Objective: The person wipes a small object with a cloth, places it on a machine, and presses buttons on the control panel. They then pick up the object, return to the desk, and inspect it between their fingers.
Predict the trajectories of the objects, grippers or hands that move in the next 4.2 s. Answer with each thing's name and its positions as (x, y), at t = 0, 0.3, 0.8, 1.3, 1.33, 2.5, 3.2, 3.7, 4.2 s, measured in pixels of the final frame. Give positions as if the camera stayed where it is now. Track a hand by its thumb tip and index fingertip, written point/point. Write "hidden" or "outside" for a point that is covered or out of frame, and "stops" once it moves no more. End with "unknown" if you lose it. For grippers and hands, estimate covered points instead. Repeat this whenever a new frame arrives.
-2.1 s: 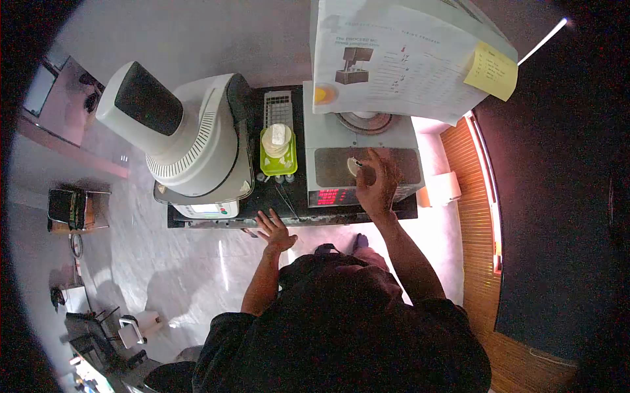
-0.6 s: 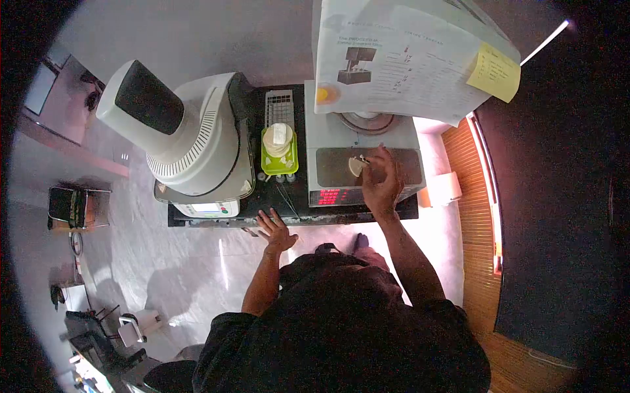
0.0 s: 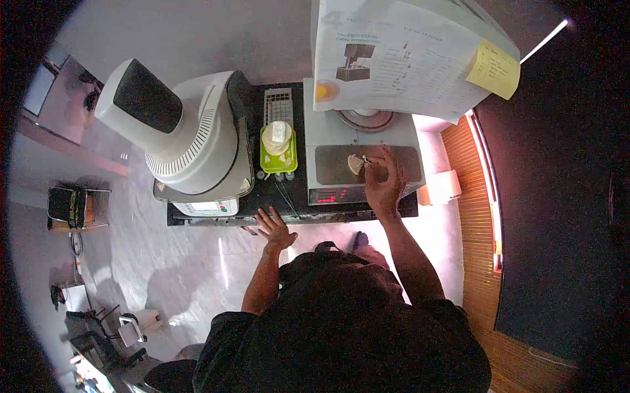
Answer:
small metal and white dental bridge: (365, 160) (377, 158) (379, 167) (348, 195) (344, 197) (290, 278) (138, 336) (100, 325) (72, 313)
right hand: (372, 164)/(383, 149) (384, 162)/(383, 156) (391, 170)/(383, 164) (360, 195)/(355, 188) (358, 197)/(353, 190) (300, 273)/(292, 269) (136, 333)/(134, 329) (98, 319)/(97, 319) (71, 310)/(70, 310)

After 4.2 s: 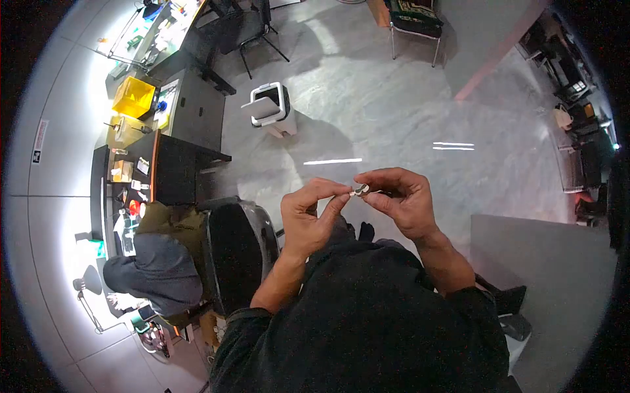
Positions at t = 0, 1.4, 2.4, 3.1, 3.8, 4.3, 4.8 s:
small metal and white dental bridge: (358, 192) (313, 47) (348, 37) outside outside outside (178, 10)
left hand: (346, 197)/(347, 189) (303, 53)/(305, 50) (340, 45)/(338, 41) outside outside outside/(201, 1) (176, 12)/(177, 12)
right hand: (369, 198)/(365, 178) (322, 42)/(317, 37) (357, 32)/(351, 29) outside outside outside (186, 5)/(186, 7)

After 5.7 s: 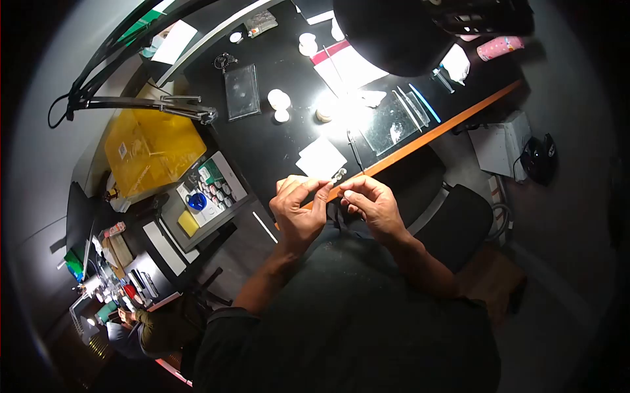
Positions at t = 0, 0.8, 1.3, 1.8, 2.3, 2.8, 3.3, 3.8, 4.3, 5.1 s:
small metal and white dental bridge: (338, 177) (335, 158) (328, 151) (327, 147) (329, 145) (329, 143) (327, 142) (326, 142) (327, 144) (332, 147)
left hand: (326, 184)/(324, 182) (314, 176)/(322, 160) (307, 167)/(313, 154) (315, 155)/(320, 153) (315, 154)/(321, 153) (312, 151)/(320, 152) (310, 148)/(320, 148) (309, 151)/(316, 151) (312, 153)/(320, 153) (320, 156)/(326, 154)
right hand: (347, 194)/(344, 189) (333, 168)/(329, 161) (326, 164)/(323, 160) (327, 166)/(327, 164) stops

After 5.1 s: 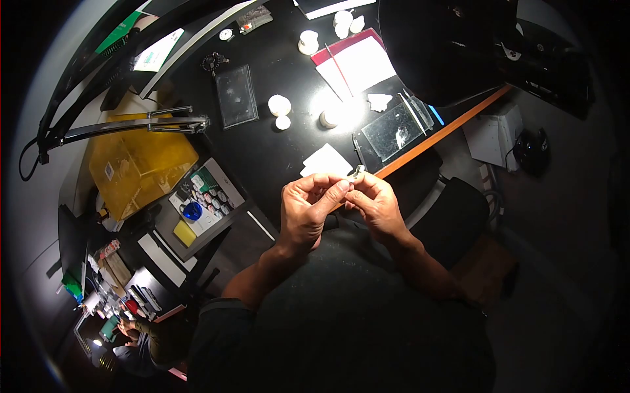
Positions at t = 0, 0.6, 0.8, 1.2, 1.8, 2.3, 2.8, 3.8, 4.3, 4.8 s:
small metal and white dental bridge: (356, 174) (347, 167) (346, 165) (341, 164) (343, 170) (344, 174) (342, 174) (340, 177) stops
left hand: (344, 185)/(349, 181) (330, 175)/(338, 176) (328, 172)/(336, 177) (325, 173)/(333, 174) (328, 175)/(335, 175) (330, 179)/(335, 177) (329, 179)/(334, 178) (326, 183)/(331, 183) stops
right hand: (347, 191)/(345, 187) (347, 192)/(344, 185) (348, 192)/(345, 186) (349, 191)/(346, 188) (363, 193)/(369, 189) (358, 201)/(362, 192) (354, 192)/(357, 183) (355, 173)/(357, 162) (357, 173)/(358, 162) (351, 174)/(353, 163)

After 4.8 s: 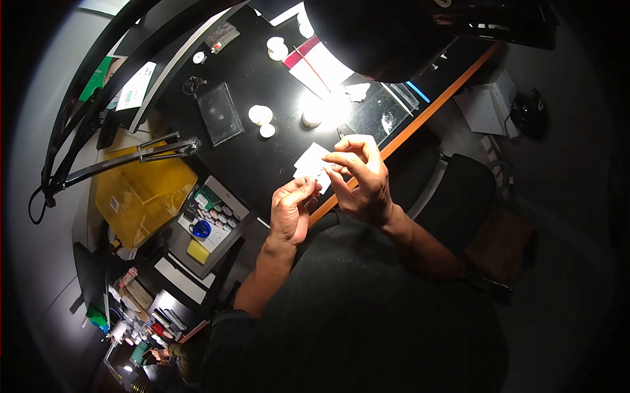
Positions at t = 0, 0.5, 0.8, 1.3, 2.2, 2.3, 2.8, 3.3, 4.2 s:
small metal and white dental bridge: (321, 174) (319, 177) (318, 177) (316, 177) (304, 186) stops
left hand: (308, 182)/(313, 182) (308, 186)/(312, 187) (306, 185)/(310, 186) (305, 186)/(311, 185) (293, 191)/(299, 190) (292, 191)/(298, 190) (293, 192)/(299, 191) (292, 191)/(299, 188) (299, 192)/(302, 192)
right hand: (330, 169)/(328, 158) (330, 169)/(322, 157) (331, 171)/(324, 158) (329, 171)/(320, 157) (312, 181)/(301, 172) (312, 182)/(300, 172) (316, 184)/(304, 172) (314, 184)/(306, 171) (319, 180)/(310, 164)

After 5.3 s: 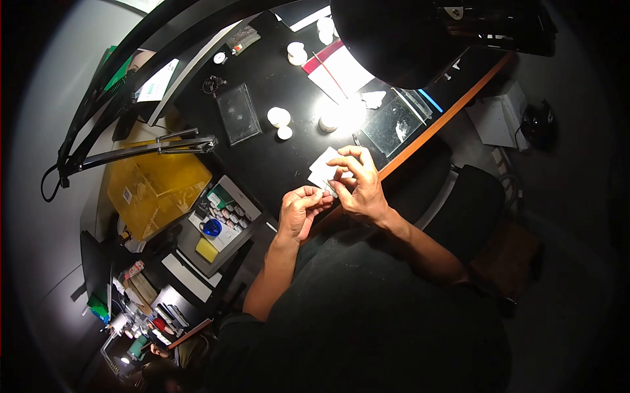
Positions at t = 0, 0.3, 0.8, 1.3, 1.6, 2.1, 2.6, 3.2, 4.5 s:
left hand: (318, 192)/(321, 192) (316, 192)/(320, 192) (315, 192)/(319, 190) (315, 192)/(320, 191) (315, 192)/(320, 192) (307, 187)/(310, 188) (312, 185)/(312, 184) (312, 186)/(313, 186) (318, 185)/(318, 183)

